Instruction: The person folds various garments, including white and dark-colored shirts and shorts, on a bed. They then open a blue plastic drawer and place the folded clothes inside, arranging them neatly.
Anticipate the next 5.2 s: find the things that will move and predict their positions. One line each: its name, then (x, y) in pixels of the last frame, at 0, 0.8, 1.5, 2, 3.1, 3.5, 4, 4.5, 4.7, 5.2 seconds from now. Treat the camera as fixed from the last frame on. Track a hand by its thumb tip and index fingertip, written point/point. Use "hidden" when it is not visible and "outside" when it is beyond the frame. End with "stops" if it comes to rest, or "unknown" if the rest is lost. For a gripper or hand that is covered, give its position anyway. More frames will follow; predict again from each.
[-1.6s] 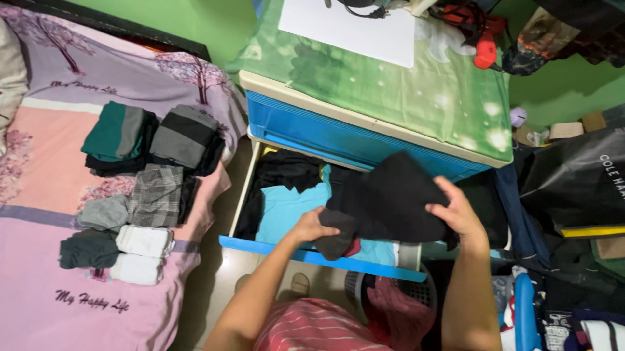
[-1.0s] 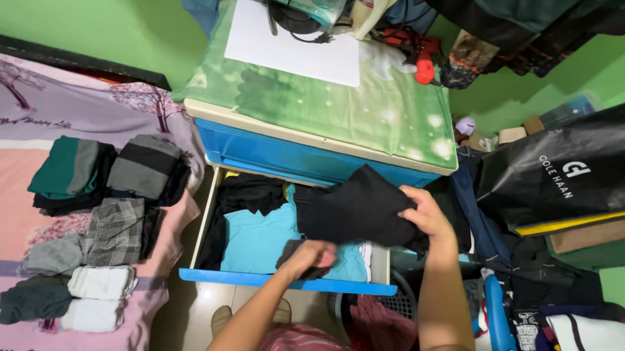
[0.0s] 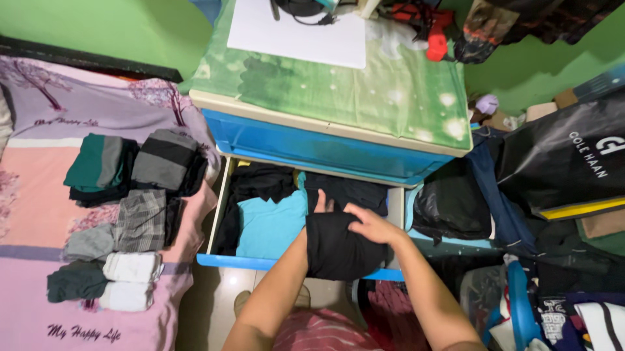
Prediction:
turquoise folded shirt: (270, 226) (270, 226) (270, 226) (269, 229) (325, 212) (364, 238) (382, 256) (359, 239) (353, 240) (353, 240)
left hand: (319, 188)/(341, 200) (275, 228)/(277, 226) (247, 245)/(248, 239) (251, 244)/(255, 240) (281, 205)/(294, 198) (328, 197)/(364, 191) (346, 238)/(372, 229) (332, 255)/(314, 236) (323, 250)/(314, 235) (251, 250)/(247, 239)
right hand: (351, 227)/(344, 219) (325, 209)/(317, 200) (284, 224)/(282, 210) (276, 223)/(278, 210) (334, 203)/(327, 185) (374, 229)/(354, 203) (378, 230)/(370, 218) (338, 239)/(332, 218) (335, 233)/(333, 219) (274, 218)/(294, 198)

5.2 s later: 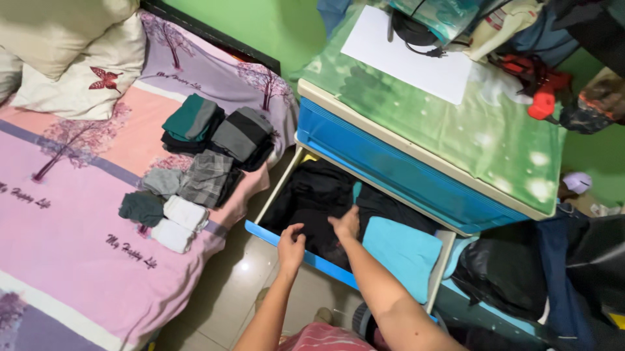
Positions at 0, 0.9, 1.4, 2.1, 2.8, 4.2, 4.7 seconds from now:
black folded shorts: (313, 224) (316, 215) (373, 209) (385, 233) (442, 217) (394, 251) (394, 251)
black folded shirt: (322, 184) (322, 184) (322, 184) (322, 184) (322, 184) (322, 201) (316, 196)
left hand: (302, 236)/(301, 225) (305, 220)/(302, 202) (312, 215)/(314, 213) (357, 218)/(355, 217) (395, 227)/(402, 214) (293, 204)/(295, 200) (301, 182)/(304, 181)
right hand: (329, 218)/(353, 206) (318, 208)/(319, 199) (410, 197)/(402, 186) (423, 224)/(423, 210) (477, 271)/(480, 259) (348, 193)/(350, 183) (310, 217)/(310, 198)

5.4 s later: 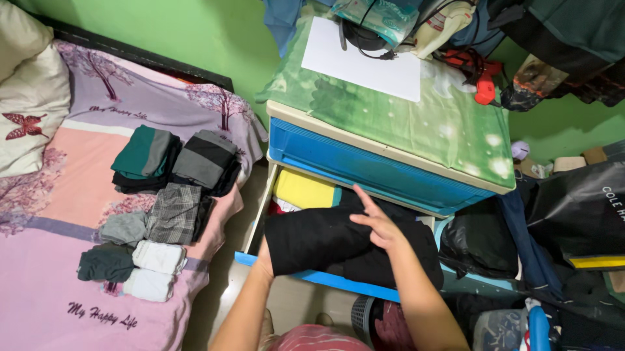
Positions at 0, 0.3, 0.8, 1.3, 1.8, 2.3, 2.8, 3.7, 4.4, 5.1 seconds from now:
black folded shirt: (317, 239) (314, 224) (345, 202) (398, 251) (388, 239) (379, 236) (326, 216) (284, 222) (276, 224) (293, 233)
left hand: (282, 221)/(300, 216) (269, 184)/(294, 194) (319, 213)/(313, 200) (409, 310)/(400, 299) (375, 265)/(354, 236) (344, 245)/(344, 233) (302, 226)/(322, 217) (245, 236)/(266, 235) (294, 254)/(294, 236) (321, 240)/(320, 244)
right hand: (352, 217)/(350, 194) (348, 219)/(342, 195) (383, 189)/(384, 178) (468, 270)/(470, 258) (415, 227)/(424, 207) (386, 269)/(376, 232) (343, 237)/(340, 211) (300, 218)/(301, 203) (296, 232)/(290, 222) (341, 242)/(336, 228)

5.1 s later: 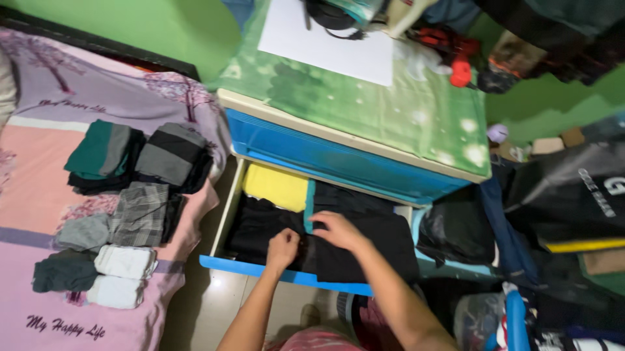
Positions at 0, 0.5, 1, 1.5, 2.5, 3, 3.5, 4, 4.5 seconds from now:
turquoise folded shirt: hidden (382, 252) (382, 252) (382, 252) (382, 252) (382, 252) (396, 234) (364, 239) (309, 244)
black folded shorts: (374, 249) (373, 234) (338, 213) (264, 212) (268, 227) stops
left hand: (297, 232)/(296, 235) (345, 235)/(337, 222) (315, 221)/(327, 213) (247, 214)/(271, 201) (284, 258)/(288, 228) (320, 245)/(318, 240) (366, 237)/(359, 224) (316, 223)/(346, 215) (270, 223)/(296, 215)
right hand: (316, 233)/(310, 219) (373, 259)/(366, 235) (342, 222)/(339, 214) (302, 206)/(293, 199) (323, 263)/(315, 250) (353, 253)/(353, 242) (372, 252)/(375, 231) (371, 226)/(377, 209) (347, 215)/(319, 219)

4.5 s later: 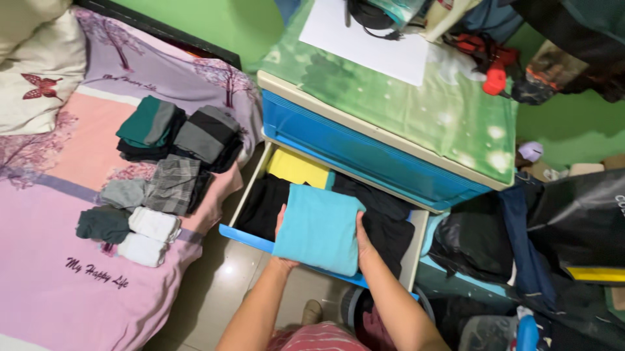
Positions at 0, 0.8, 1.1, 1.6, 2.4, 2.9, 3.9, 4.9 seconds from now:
black folded garment: (389, 239) (389, 239) (389, 239) (389, 239) (382, 244) (414, 250) (276, 206) (270, 196)
turquoise folded shirt: (320, 229) (295, 174) (293, 164) stops
left hand: (286, 205)/(312, 202) (280, 178)/(277, 162) (291, 188)/(300, 169) (294, 179)/(303, 159) (358, 245)/(345, 223) (380, 248)/(379, 229) (272, 210)/(269, 184) (301, 211)/(296, 178)
right hand: (361, 212)/(333, 213) (310, 170)/(314, 162) (305, 184)/(310, 175) (294, 186)/(308, 160) (377, 244)/(385, 223) (410, 236)/(404, 216) (280, 221)/(279, 186) (297, 179)/(296, 169)

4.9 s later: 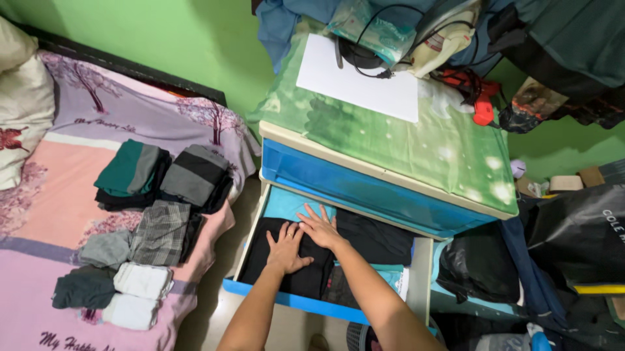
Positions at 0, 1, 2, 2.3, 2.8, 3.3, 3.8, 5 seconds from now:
dark gray folded garment with white logo: (84, 289) (84, 289) (84, 289) (84, 289) (72, 298) (69, 307) (128, 269) (388, 278)
left hand: (311, 263)/(303, 226) (310, 277)/(295, 234) (92, 344)/(86, 336) (65, 349)/(65, 343) (78, 339)/(79, 333) (53, 325)/(45, 331) (98, 277)/(110, 266) (358, 294)/(353, 257)
right hand: (302, 226)/(299, 215) (299, 246)/(300, 222) (107, 305)/(94, 302) (84, 314)/(73, 310) (65, 310)/(60, 280) (47, 311)/(42, 308) (100, 267)/(103, 262) (388, 268)/(392, 268)

